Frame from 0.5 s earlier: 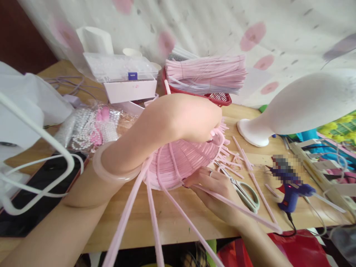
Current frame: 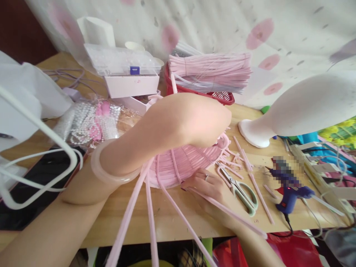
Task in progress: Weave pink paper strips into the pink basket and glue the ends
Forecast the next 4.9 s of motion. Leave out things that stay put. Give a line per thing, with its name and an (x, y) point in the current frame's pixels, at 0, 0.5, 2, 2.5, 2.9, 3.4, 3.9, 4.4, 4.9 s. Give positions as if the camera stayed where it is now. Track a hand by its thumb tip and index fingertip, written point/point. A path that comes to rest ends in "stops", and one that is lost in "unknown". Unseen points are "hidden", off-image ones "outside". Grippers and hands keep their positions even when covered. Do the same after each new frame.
right hand: (192, 183)/(183, 190) (190, 188)/(184, 193) (181, 152)/(172, 145) (178, 151)/(169, 147) (179, 152)/(170, 146) (180, 154)/(170, 147) (181, 155)/(171, 149) (182, 157)/(174, 155) (183, 159)/(174, 156)

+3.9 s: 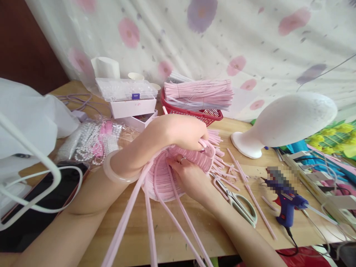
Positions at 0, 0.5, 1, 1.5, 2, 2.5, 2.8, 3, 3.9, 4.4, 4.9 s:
left hand: (199, 145)/(192, 152) (199, 146)/(197, 152) (199, 146)/(194, 152) (198, 146)/(196, 152) (199, 145)/(193, 151) (201, 146)/(200, 151) (202, 146)/(195, 151) (203, 146)/(196, 151) (202, 146)/(194, 152) (204, 147)/(197, 152) (202, 146)/(197, 153)
right hand: (178, 168)/(168, 163) (179, 170)/(171, 169) (179, 172)/(171, 169) (181, 172)/(172, 172) (181, 174)/(172, 173) (184, 176)/(171, 170) (184, 179)/(171, 174) (184, 179)/(171, 174) (188, 185)/(173, 182) (186, 188)/(174, 189) (188, 196)/(176, 197)

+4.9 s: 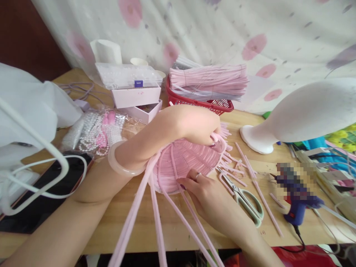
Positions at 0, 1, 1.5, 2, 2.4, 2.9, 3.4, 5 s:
left hand: (211, 139)/(204, 147) (213, 142)/(211, 147) (210, 140)/(202, 147) (212, 141)/(205, 148) (209, 140)/(202, 146) (210, 140)/(203, 147) (208, 140)/(204, 146) (207, 132)/(210, 141)
right hand: (193, 189)/(180, 190) (192, 178)/(179, 175) (190, 172)/(174, 157) (187, 170)/(176, 164) (187, 168)/(175, 159) (186, 166)/(174, 157) (188, 170)/(175, 166) (195, 174)/(200, 162)

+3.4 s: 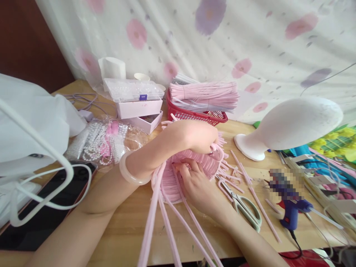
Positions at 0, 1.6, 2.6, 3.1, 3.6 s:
pink woven basket: (185, 169) (187, 163) (225, 186) stops
left hand: (208, 149)/(204, 155) (207, 142)/(210, 150) (239, 146)/(227, 159) (252, 117)/(245, 127) (286, 159)/(279, 163)
right hand: (189, 178)/(176, 174) (197, 182)/(201, 170) (264, 204)/(263, 160) (279, 217)/(275, 164) (290, 231)/(292, 176)

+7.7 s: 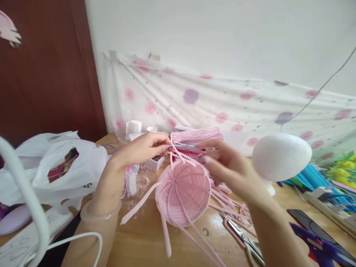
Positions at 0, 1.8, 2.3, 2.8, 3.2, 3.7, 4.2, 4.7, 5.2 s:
pink woven basket: (183, 193) hidden hidden (182, 192) (189, 196) (181, 190) (187, 195) (190, 199) (190, 197)

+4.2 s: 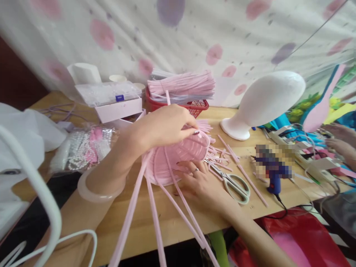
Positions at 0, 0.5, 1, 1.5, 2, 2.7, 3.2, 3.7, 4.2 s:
left hand: (195, 131)/(200, 137) (203, 135)/(202, 139) (202, 135)/(201, 140) (202, 134)/(203, 137) (203, 134)/(204, 138) (203, 133)/(203, 139) (202, 133)/(200, 140) (203, 133)/(203, 139) (201, 120)/(204, 120)
right hand: (178, 190)/(174, 173) (175, 191)/(172, 182) (179, 190)/(173, 185) (190, 176)/(188, 176) (181, 170)/(176, 165) (171, 172)/(168, 161) (175, 172)/(169, 163) (182, 163)/(186, 154) (199, 150)/(194, 144)

